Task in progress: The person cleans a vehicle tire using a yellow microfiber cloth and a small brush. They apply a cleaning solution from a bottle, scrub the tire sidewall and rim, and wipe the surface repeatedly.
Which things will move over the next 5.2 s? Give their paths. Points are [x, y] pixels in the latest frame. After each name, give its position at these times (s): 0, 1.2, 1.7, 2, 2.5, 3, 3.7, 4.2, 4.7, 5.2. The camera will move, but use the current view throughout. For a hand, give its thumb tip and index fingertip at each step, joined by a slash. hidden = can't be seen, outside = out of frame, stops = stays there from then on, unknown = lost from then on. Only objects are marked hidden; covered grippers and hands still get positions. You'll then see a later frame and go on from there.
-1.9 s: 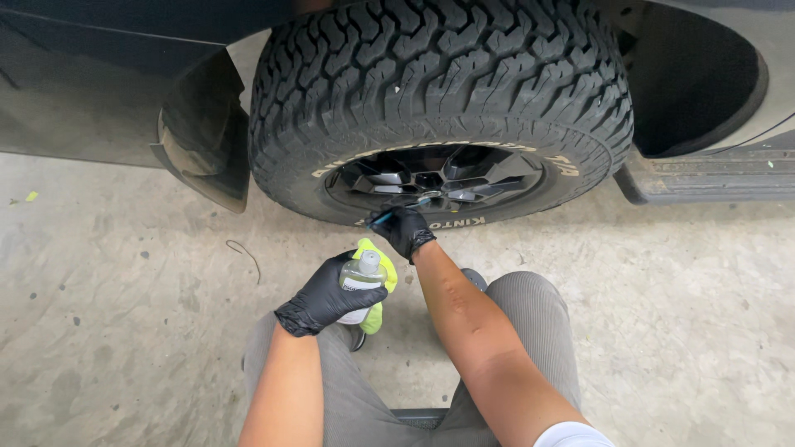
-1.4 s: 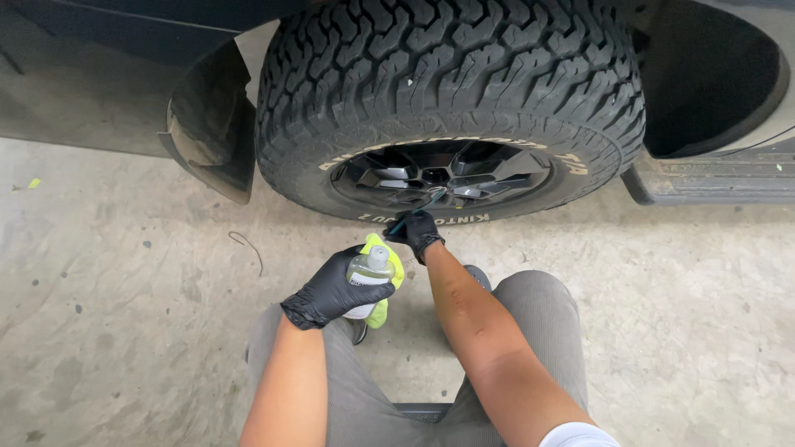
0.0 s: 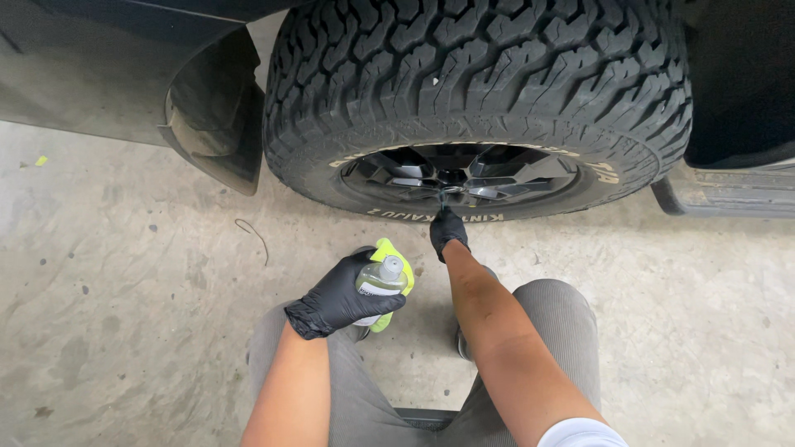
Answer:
clear cleaning solution bottle: [378, 289] [388, 275] [475, 288] [550, 263] [555, 252] [566, 256] [560, 252] [560, 245] [578, 240] [572, 243]
yellow microfiber cloth: [397, 273] [402, 277] [452, 261] [462, 263] [457, 206] [477, 212] [453, 234] [485, 215] [462, 232] [429, 251]
teal and black toothbrush: [442, 205] [451, 212] [515, 262] [608, 249] [626, 240] [641, 247] [636, 242] [637, 233] [657, 234] [649, 237]
left hand: [411, 305]/[396, 280] [418, 285]/[406, 260] [470, 278]/[470, 265] [447, 227]/[422, 219] [446, 184]/[431, 179] [445, 187]/[426, 190] [439, 209]/[419, 206] [436, 178]/[443, 183] [465, 234]/[462, 223] [440, 274]/[422, 262]
right hand: [436, 218]/[439, 218] [438, 229]/[435, 226] [466, 299]/[481, 265] [539, 270]/[568, 242] [547, 260]/[580, 228] [563, 263]/[595, 230] [552, 258]/[586, 227] [551, 253]/[586, 221] [569, 247]/[608, 220] [564, 244]/[603, 218]

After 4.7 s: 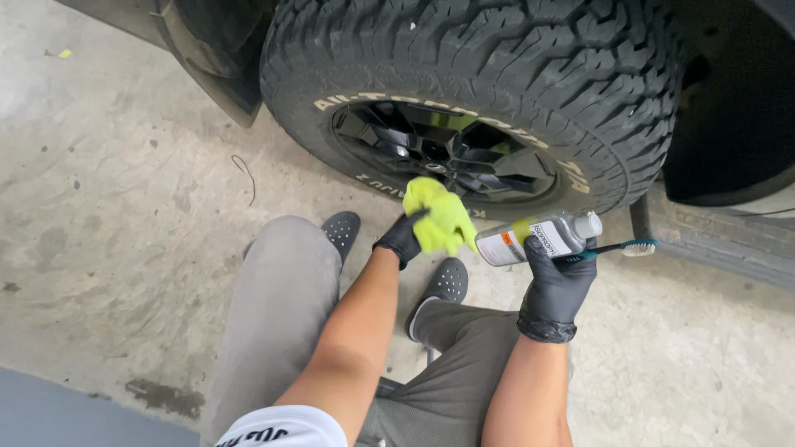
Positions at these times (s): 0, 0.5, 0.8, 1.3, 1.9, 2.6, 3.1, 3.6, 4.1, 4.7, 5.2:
clear cleaning solution bottle: [535, 240] [527, 239] [524, 234] [528, 233] [533, 240] [536, 244] [538, 247] [530, 245] [463, 262] [368, 263] [374, 265]
yellow microfiber cloth: [439, 216] [400, 224] [395, 280] [397, 222] [406, 231] [447, 218] [470, 213] [437, 234] [413, 231] [393, 246] [337, 249]
teal and black toothbrush: [609, 250] [599, 249] [595, 242] [598, 242] [604, 250] [610, 255] [612, 259] [603, 254] [513, 255] [472, 250] [457, 262]
left hand: [440, 219]/[442, 209] [404, 247]/[392, 235] [394, 263]/[401, 236] [376, 241]/[393, 202] [416, 197]/[420, 189] [437, 168]/[415, 167] [437, 175]/[450, 169] [463, 207]/[451, 191] [419, 235]/[428, 214] [392, 293]/[398, 254] [385, 297]/[396, 263]
right hand: [525, 245]/[569, 227] [520, 238]/[562, 222] [515, 232]/[558, 215] [517, 231]/[561, 215] [523, 239]/[569, 222] [530, 247]/[575, 229] [534, 253]/[568, 235] [522, 246]/[566, 228] [448, 272]/[479, 240] [445, 280]/[441, 273] [457, 291]/[445, 292]

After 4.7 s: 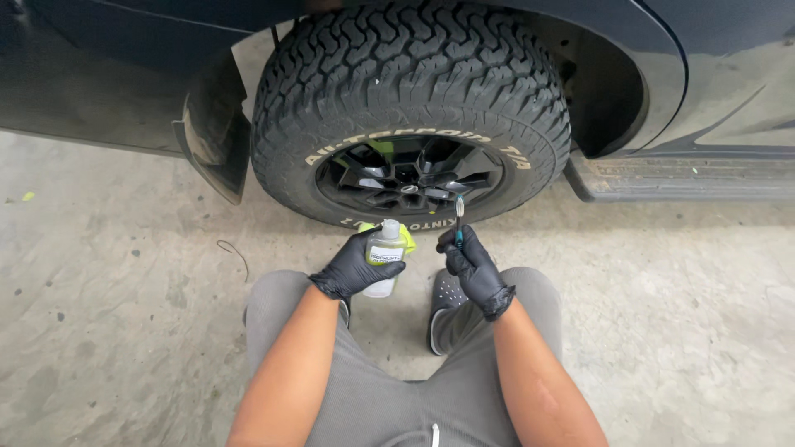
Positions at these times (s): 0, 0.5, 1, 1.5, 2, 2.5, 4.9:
clear cleaning solution bottle: [384, 260] [389, 261] [379, 262] [380, 268] [381, 267] [375, 258] [365, 269]
yellow microfiber cloth: [400, 240] [356, 257] [324, 237] [324, 244] [324, 247] [405, 272] [387, 257]
teal and black toothbrush: [460, 223] [451, 240] [430, 261] [426, 268] [429, 265] [439, 240] [484, 163]
left hand: [411, 275]/[405, 245] [406, 281]/[405, 254] [382, 289]/[384, 262] [380, 295]/[380, 270] [385, 295]/[383, 271] [396, 274]/[399, 245] [379, 283]/[379, 250]
right hand: [447, 254]/[442, 250] [459, 262]/[450, 267] [446, 276]/[439, 281] [441, 280]/[435, 283] [443, 277]/[436, 281] [443, 255]/[445, 249] [486, 156]/[495, 151]

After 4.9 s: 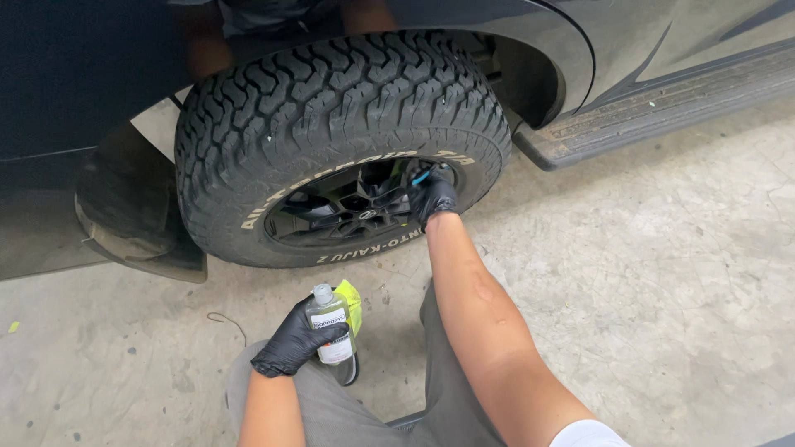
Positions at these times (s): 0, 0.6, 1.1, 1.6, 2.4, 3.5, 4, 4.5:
clear cleaning solution bottle: [330, 325] [332, 325] [333, 324] [330, 328] [332, 325] [356, 299] [359, 307] [360, 307]
yellow microfiber cloth: [350, 305] [352, 304] [351, 301] [350, 306] [353, 305] [292, 295] [295, 305] [299, 304]
teal and black toothbrush: [425, 175] [393, 185] [390, 183] [420, 193] [410, 188] [402, 282] [396, 287] [395, 287]
left hand: [347, 337]/[342, 299] [348, 335]/[344, 296] [349, 335]/[346, 298] [347, 339]/[344, 302] [347, 338]/[346, 302] [365, 323]/[364, 294] [364, 336]/[360, 309] [365, 338]/[360, 311]
right hand: [425, 168]/[431, 161] [404, 173]/[392, 177] [403, 167]/[388, 172] [407, 197]/[414, 195] [409, 178]/[407, 180] [420, 285]/[414, 285] [412, 293]/[407, 294] [411, 294]/[406, 296]

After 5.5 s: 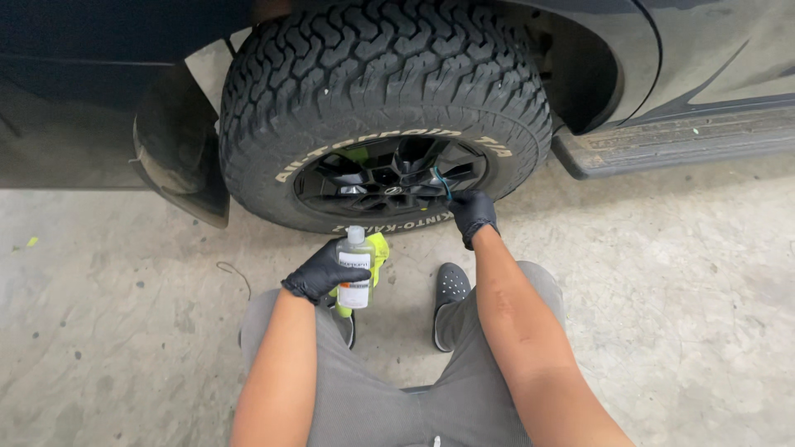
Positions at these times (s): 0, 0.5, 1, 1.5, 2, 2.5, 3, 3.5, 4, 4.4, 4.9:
yellow microfiber cloth: [374, 258] [376, 264] [378, 266] [379, 264] [381, 265] [377, 265] [381, 268] stops
teal and black toothbrush: [443, 186] [443, 180] [422, 175] [426, 184] [428, 177] [424, 181] [450, 180] [448, 178] [445, 182] [418, 191] [420, 182]
right hand: [440, 211]/[446, 202] [429, 185]/[432, 187] [412, 174]/[412, 177] [415, 181]/[419, 189] [418, 174]/[419, 183] [420, 172]/[416, 182] [452, 165]/[443, 167] [446, 167]/[442, 165] [451, 166]/[442, 159] [414, 175]/[411, 182] [413, 171]/[411, 177]

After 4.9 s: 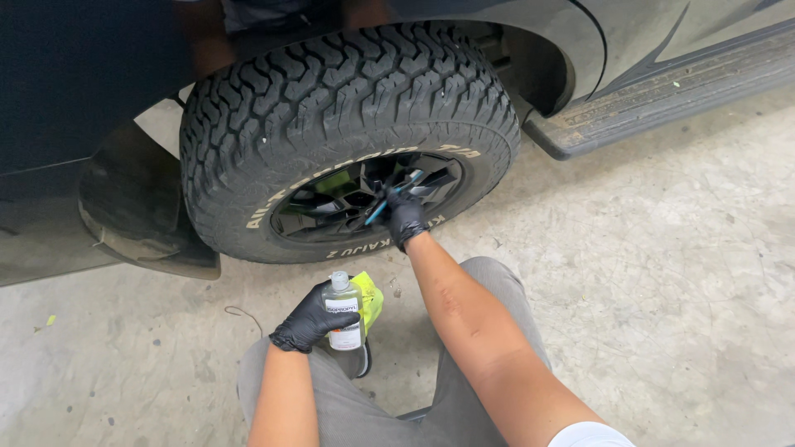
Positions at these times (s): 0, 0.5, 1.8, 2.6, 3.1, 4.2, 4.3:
clear cleaning solution bottle: [343, 313] [342, 314] [342, 313] [342, 316] [343, 315] [356, 293] [356, 292]
yellow microfiber cloth: [369, 299] [369, 300] [366, 299] [367, 299] [368, 299] [368, 277] [372, 287]
teal and black toothbrush: [391, 199] [392, 193] [384, 208] [388, 202] [381, 204] [327, 262] [324, 263]
left hand: [368, 327]/[363, 296] [368, 328]/[363, 297] [368, 329]/[363, 299] [367, 330]/[362, 301] [368, 329]/[363, 301] [374, 303]/[350, 265] [375, 300]/[351, 265]
right hand: [382, 189]/[382, 195] [387, 180]/[384, 188] [373, 196]/[376, 207] [386, 191]/[382, 195] [375, 188]/[375, 194] [364, 273]/[357, 265] [374, 267]/[367, 260]

